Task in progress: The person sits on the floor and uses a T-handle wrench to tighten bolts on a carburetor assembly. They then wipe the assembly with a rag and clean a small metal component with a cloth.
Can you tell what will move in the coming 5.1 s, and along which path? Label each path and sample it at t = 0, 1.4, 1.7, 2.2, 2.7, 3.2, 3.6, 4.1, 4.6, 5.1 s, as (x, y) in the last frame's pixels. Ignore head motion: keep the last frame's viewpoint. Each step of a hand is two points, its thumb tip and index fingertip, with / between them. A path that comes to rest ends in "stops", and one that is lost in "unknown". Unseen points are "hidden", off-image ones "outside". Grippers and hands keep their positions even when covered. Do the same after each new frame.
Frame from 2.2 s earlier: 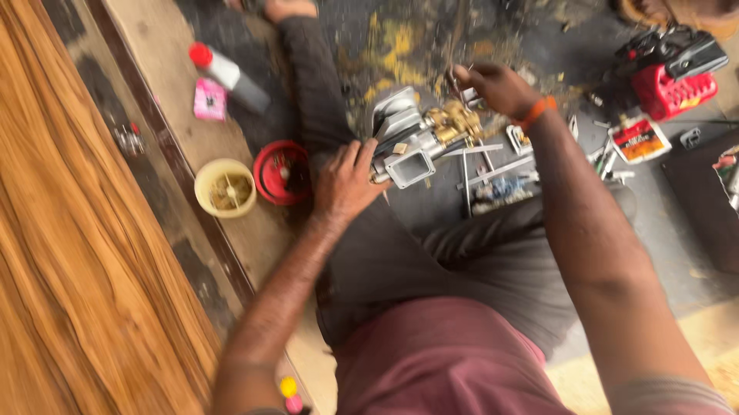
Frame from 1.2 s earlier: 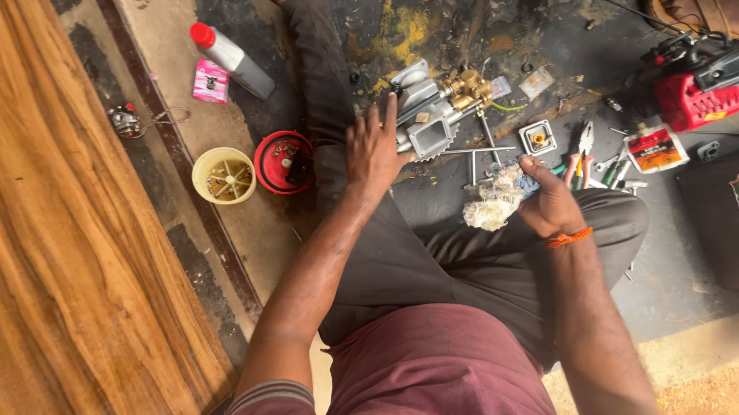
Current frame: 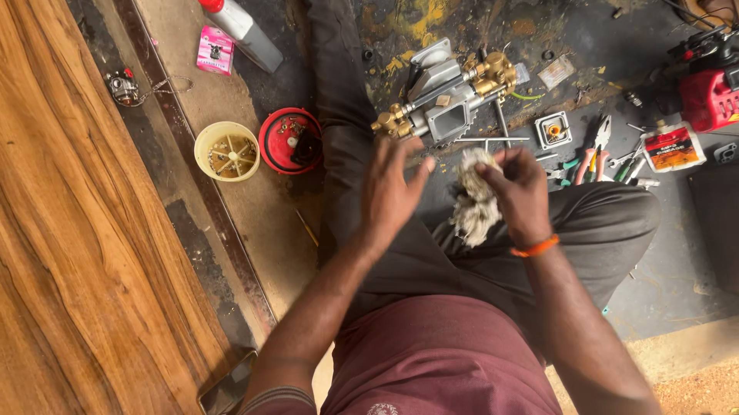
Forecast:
silver and brass pump assembly: (442, 101) (440, 105) (444, 113) (437, 118) (440, 110) (442, 99) stops
white and blue rag: (476, 198) (477, 128) (475, 136) (466, 144) (459, 138) (475, 127) (480, 121) (478, 128) (480, 119) (492, 120)
left hand: (431, 162)/(416, 142) (411, 149)/(401, 92) (411, 149)/(403, 95) (404, 159)/(398, 106) (406, 154)/(402, 108) (411, 144)/(401, 90) stops
right hand: (482, 167)/(494, 165) (446, 150)/(440, 126) (442, 164)/(443, 138) (457, 173)/(442, 146) (431, 170)/(422, 165) (419, 168)/(431, 173) (427, 169)/(438, 163) (409, 169)/(423, 163) (503, 115)/(464, 146) (529, 114)/(472, 123)

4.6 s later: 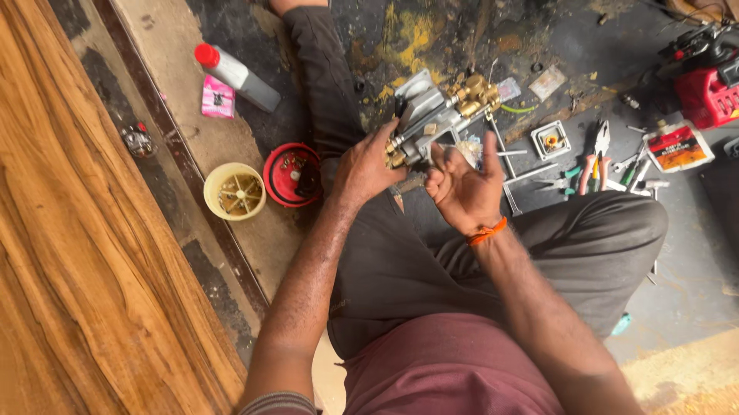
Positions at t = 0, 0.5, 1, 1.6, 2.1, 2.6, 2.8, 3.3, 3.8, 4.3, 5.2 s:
white and blue rag: (466, 152) (480, 151) (463, 161) (470, 154) (464, 151) (472, 151) (467, 156) (485, 110) (474, 129) (479, 130) (482, 129)
right hand: (493, 139)/(456, 173) (521, 135)/(464, 149) (436, 155)/(421, 179) (514, 128)/(461, 154) (454, 154)/(433, 158) (429, 193)/(434, 163) (447, 178)/(443, 165) (492, 122)/(500, 104) (474, 143)/(467, 117) (478, 145)/(467, 115) (497, 153)/(481, 122)

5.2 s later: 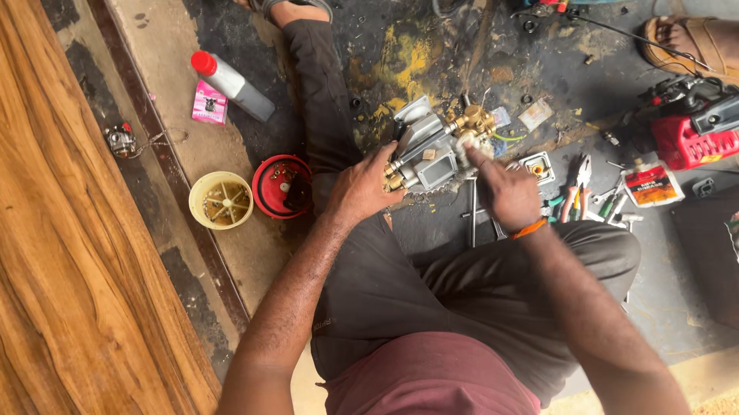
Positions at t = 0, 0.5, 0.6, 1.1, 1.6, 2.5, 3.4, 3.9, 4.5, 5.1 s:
white and blue rag: (473, 152) (479, 147) (477, 142) (478, 155) (471, 157) (455, 197) (443, 177) (395, 201) (407, 198) (410, 192)
right hand: (486, 175)/(473, 146) (485, 161)/(472, 142) (479, 166)/(477, 136) (478, 157)/(476, 148) (463, 163)/(460, 152) (464, 181)/(465, 177) (452, 189)/(450, 176) (410, 199)/(406, 179) (419, 220)/(422, 170) (410, 218)/(424, 167)

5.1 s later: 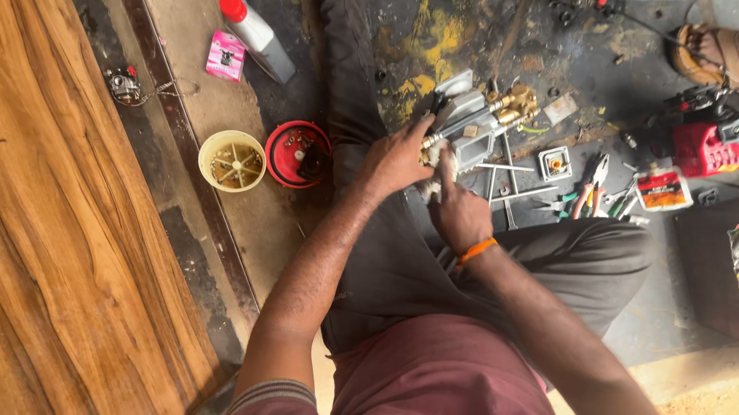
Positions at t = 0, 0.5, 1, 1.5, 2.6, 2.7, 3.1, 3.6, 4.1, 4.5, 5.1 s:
silver and brass pump assembly: (471, 128) (466, 128) (466, 128) (465, 126) (467, 117) (466, 110) (461, 114) (456, 117) (461, 114) (456, 110) (458, 117)
white and blue rag: (434, 171) (437, 178) (434, 177) (425, 181) (489, 184) (504, 167) (499, 132) (462, 158) (504, 123) (491, 119) (532, 138)
left hand: (427, 173)/(426, 114) (429, 178)/(425, 113) (425, 173)/(424, 108) (426, 173)/(423, 110) (432, 159)/(425, 107) (433, 151)/(425, 108) (431, 150)/(427, 115) (427, 155)/(420, 115) (431, 153)/(425, 108) (431, 152)/(420, 108) (429, 159)/(418, 118)
right hand: (432, 197)/(451, 144) (428, 213)/(438, 163) (420, 203)/(454, 146) (425, 196)/(447, 148) (520, 157)/(526, 160) (532, 135)/(536, 131) (493, 123)/(494, 112) (433, 178)/(432, 167) (513, 123)/(512, 113) (488, 117)/(483, 115) (521, 143)/(534, 121)

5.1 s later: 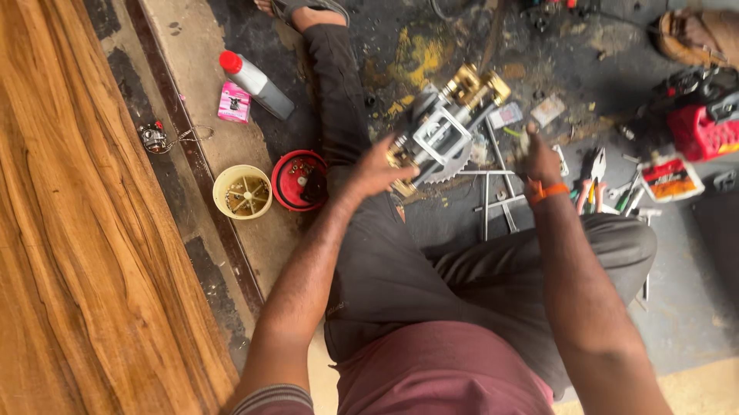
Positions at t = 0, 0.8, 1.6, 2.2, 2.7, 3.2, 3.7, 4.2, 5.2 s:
silver and brass pump assembly: (442, 130) (444, 138) (444, 142) (444, 142) (442, 146) (443, 143) (440, 151) (435, 143) (446, 157)
white and blue rag: (525, 144) (485, 151) (567, 195) (465, 234) (525, 160) (495, 181) (471, 252) (493, 231) (444, 146)
left hand: (417, 172)/(405, 134) (412, 176)/(404, 125) (422, 171)/(397, 145) (463, 210)/(470, 210) (366, 168)/(375, 167) (385, 125)/(386, 143) (411, 77)/(409, 105) (414, 71)/(397, 67) (419, 98)/(402, 107)
right hand: (515, 150)/(526, 128) (478, 151)/(495, 144) (598, 174)/(591, 170) (477, 229)/(484, 203) (530, 112)/(528, 117) (508, 134)/(498, 135) (480, 209)/(486, 200) (515, 191)/(494, 191) (437, 171)/(447, 151)

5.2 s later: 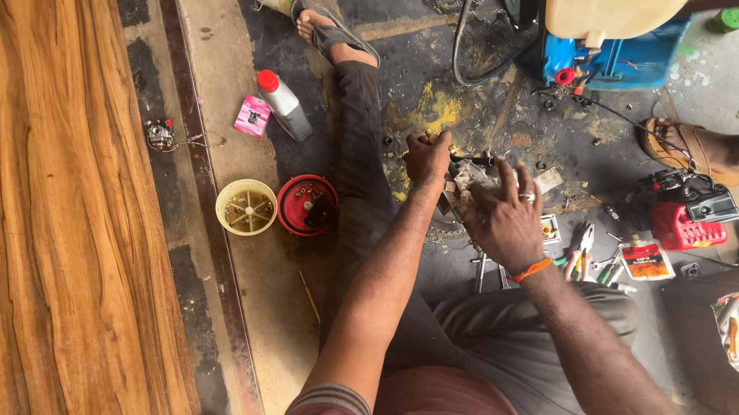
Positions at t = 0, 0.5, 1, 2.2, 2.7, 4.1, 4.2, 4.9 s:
silver and brass pump assembly: (462, 194) (453, 189) (450, 187) (458, 180) (468, 177) (467, 179) (470, 172) (464, 169)
white and blue rag: (473, 184) (465, 192) (465, 197) (482, 177) (532, 202) (525, 259) (533, 246) (506, 254)
left hand: (448, 133)/(427, 138) (443, 133)/(423, 135) (440, 139)/(424, 135) (451, 130)/(436, 127) (451, 124)/(436, 122) (459, 126)/(419, 111) (458, 130)/(422, 108) (371, 233)/(339, 228)
right hand: (464, 208)/(474, 189) (446, 226)/(465, 192) (442, 241)/(466, 197) (449, 213)/(470, 175) (525, 201)/(542, 188) (544, 228)/(535, 232) (530, 228)/(525, 231) (511, 280)/(541, 271)

